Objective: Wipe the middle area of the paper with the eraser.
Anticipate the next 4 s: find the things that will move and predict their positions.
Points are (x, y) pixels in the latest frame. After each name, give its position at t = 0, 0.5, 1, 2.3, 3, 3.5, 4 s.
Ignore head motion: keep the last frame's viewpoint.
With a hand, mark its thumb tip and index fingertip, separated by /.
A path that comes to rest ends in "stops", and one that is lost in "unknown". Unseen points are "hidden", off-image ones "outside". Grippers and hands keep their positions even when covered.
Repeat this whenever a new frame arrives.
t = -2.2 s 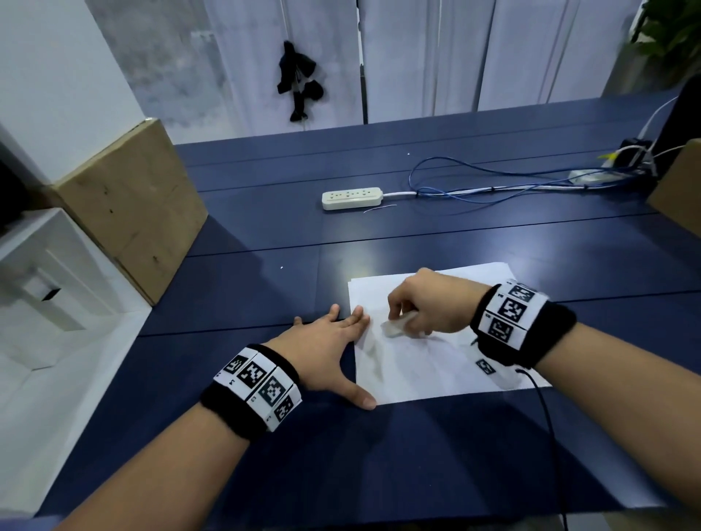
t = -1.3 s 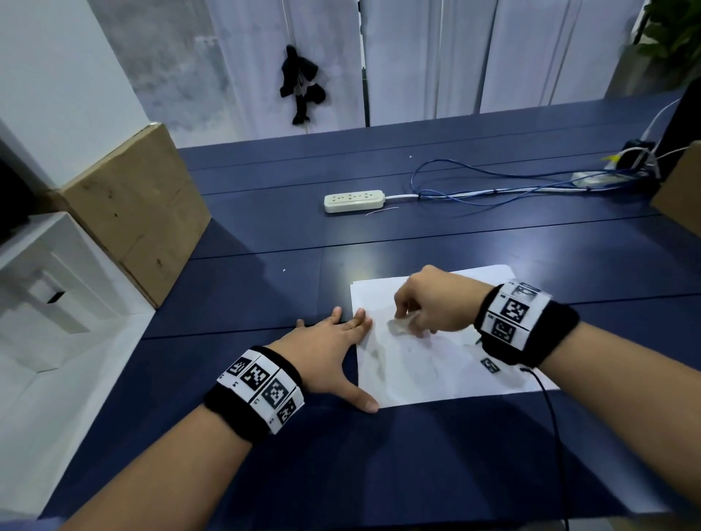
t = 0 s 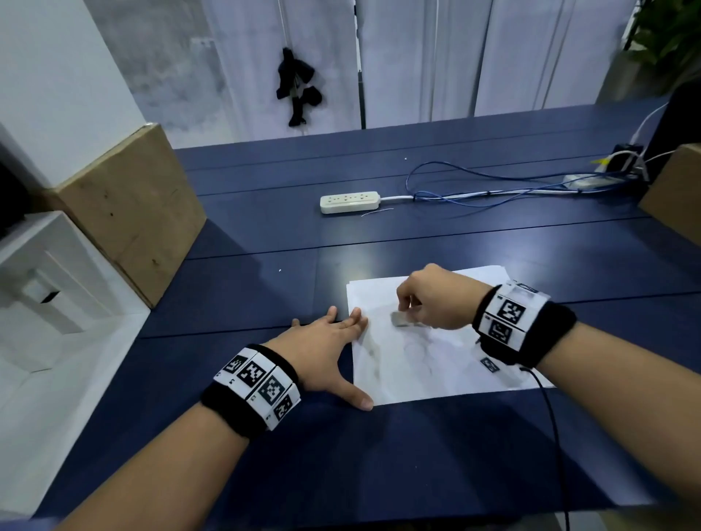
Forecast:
small white eraser: (402, 319) (407, 332) (412, 360) (409, 377) (418, 376) (420, 375) (410, 349)
right hand: (395, 318)/(406, 316) (402, 333)/(412, 332) (408, 356)/(420, 355) (406, 374)/(407, 369) (421, 364)/(420, 365) (419, 373)/(425, 369) (403, 351)/(411, 344)

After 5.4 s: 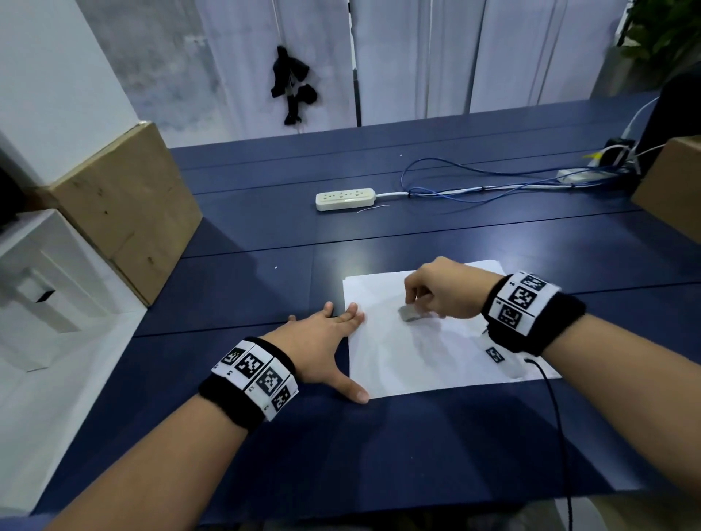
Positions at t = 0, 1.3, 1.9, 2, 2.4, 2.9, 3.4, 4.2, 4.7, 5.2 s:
small white eraser: (411, 312) (415, 320) (435, 371) (428, 348) (429, 357) (424, 318) (427, 315) (425, 319) (425, 319) (417, 360)
right hand: (405, 312)/(414, 310) (406, 324)/(421, 317) (430, 368)/(441, 356) (422, 348)/(430, 338) (425, 357)/(430, 348) (418, 322)/(428, 317) (419, 315)/(430, 311) (416, 322)/(427, 316) (420, 321)/(430, 317) (412, 356)/(420, 349)

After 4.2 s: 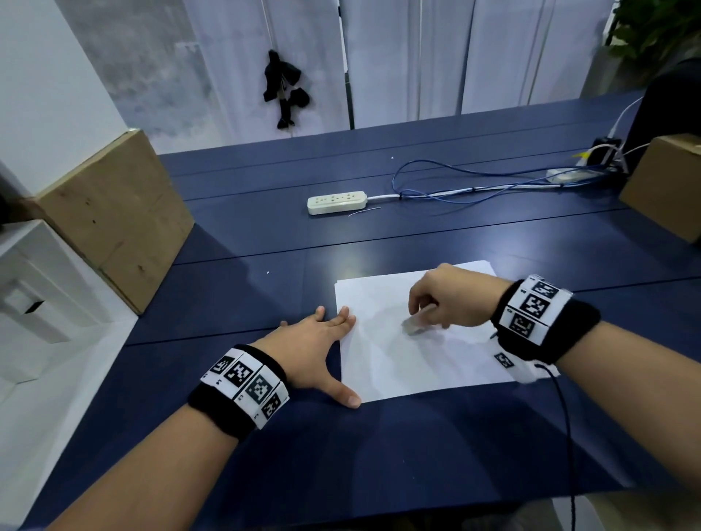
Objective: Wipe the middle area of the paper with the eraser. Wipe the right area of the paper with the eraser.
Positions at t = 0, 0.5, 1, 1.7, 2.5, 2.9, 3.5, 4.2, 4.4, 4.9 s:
small white eraser: (415, 322) (415, 322) (407, 363) (420, 337) (417, 334) (427, 360) (448, 278) (434, 299) (429, 280) (431, 298)
left hand: (359, 408)/(352, 314) (359, 408)/(352, 314) (358, 408)/(353, 315) (358, 408)/(353, 314) (360, 405)/(354, 313) (357, 408)/(356, 313) (416, 306)/(405, 275) (416, 325)/(396, 296) (416, 325)/(395, 298) (417, 326)/(396, 292)
right hand: (406, 325)/(418, 319) (410, 324)/(421, 320) (403, 359)/(410, 351) (415, 339)/(425, 332) (412, 332)/(421, 329) (419, 359)/(428, 348) (439, 278)/(452, 276) (428, 301)/(431, 298) (425, 281)/(429, 281) (430, 294)/(430, 295)

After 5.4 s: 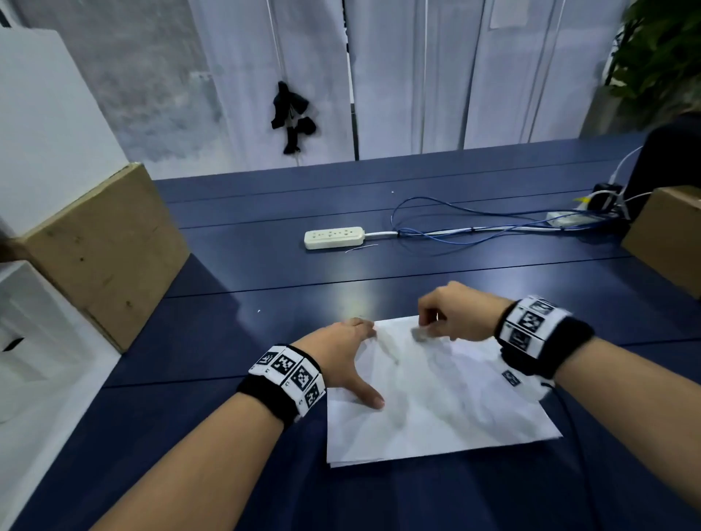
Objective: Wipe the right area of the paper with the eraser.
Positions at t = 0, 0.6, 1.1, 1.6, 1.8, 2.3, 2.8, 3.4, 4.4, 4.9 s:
small white eraser: (423, 332) (422, 358) (427, 324) (426, 328) (437, 374) (430, 341) (434, 324) (436, 364) (437, 340) (430, 323)
right hand: (417, 332)/(430, 329) (418, 354)/(426, 349) (419, 330)/(433, 326) (430, 327)/(435, 324) (439, 371)/(444, 363) (434, 341)/(442, 337) (444, 323)/(441, 323) (448, 353)/(445, 353) (439, 341)/(444, 339) (436, 320)/(437, 322)

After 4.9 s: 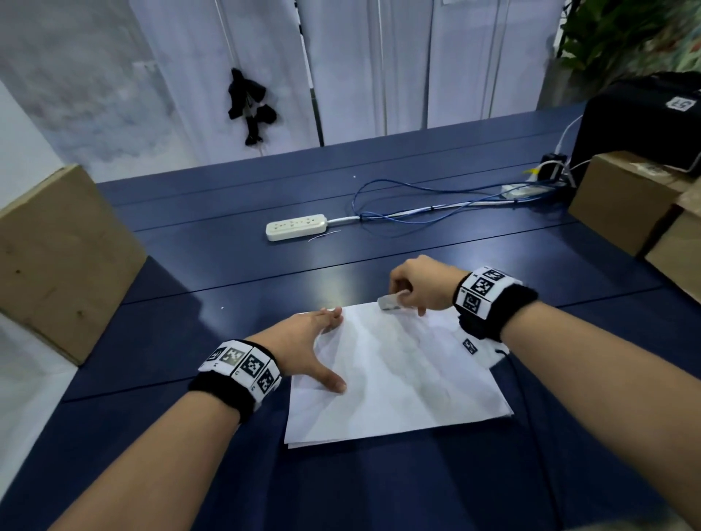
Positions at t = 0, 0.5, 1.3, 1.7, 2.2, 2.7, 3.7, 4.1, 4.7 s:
small white eraser: (390, 302) (401, 331) (399, 318) (402, 317) (411, 349) (411, 341) (405, 301) (404, 299) (412, 341)
left hand: (346, 384)/(338, 307) (346, 384)/(339, 307) (346, 385)/(338, 306) (346, 385)/(338, 307) (345, 386)/(337, 306) (346, 385)/(338, 306) (345, 384)/(337, 305) (343, 386)/(337, 307) (354, 376)/(353, 322)
right hand: (395, 299)/(396, 301) (400, 330)/(408, 325) (399, 317)/(407, 314) (405, 315)/(408, 313) (409, 346)/(415, 338) (409, 342)/(417, 331) (410, 300)/(410, 299) (406, 298)/(407, 296) (410, 341)/(416, 332)

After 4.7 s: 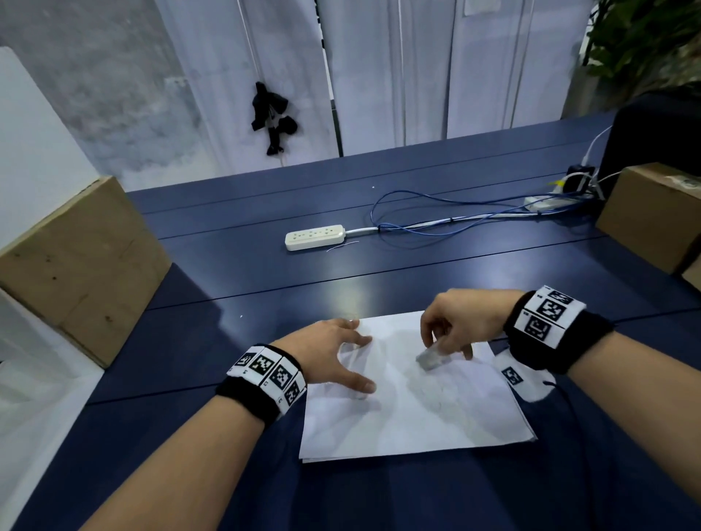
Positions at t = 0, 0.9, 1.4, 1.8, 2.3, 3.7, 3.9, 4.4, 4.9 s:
small white eraser: (429, 357) (426, 349) (429, 319) (427, 337) (426, 314) (438, 362) (428, 313) (433, 315) (441, 353)
left hand: (370, 390)/(369, 335) (387, 389)/(389, 341) stops
right hand: (427, 357)/(434, 348) (430, 346)/(433, 339) (435, 319)/(433, 317) (439, 329)/(434, 329) (436, 311)/(433, 316) (444, 354)/(443, 355) (435, 313)/(433, 318) (446, 310)/(441, 318) (445, 344)/(445, 346)

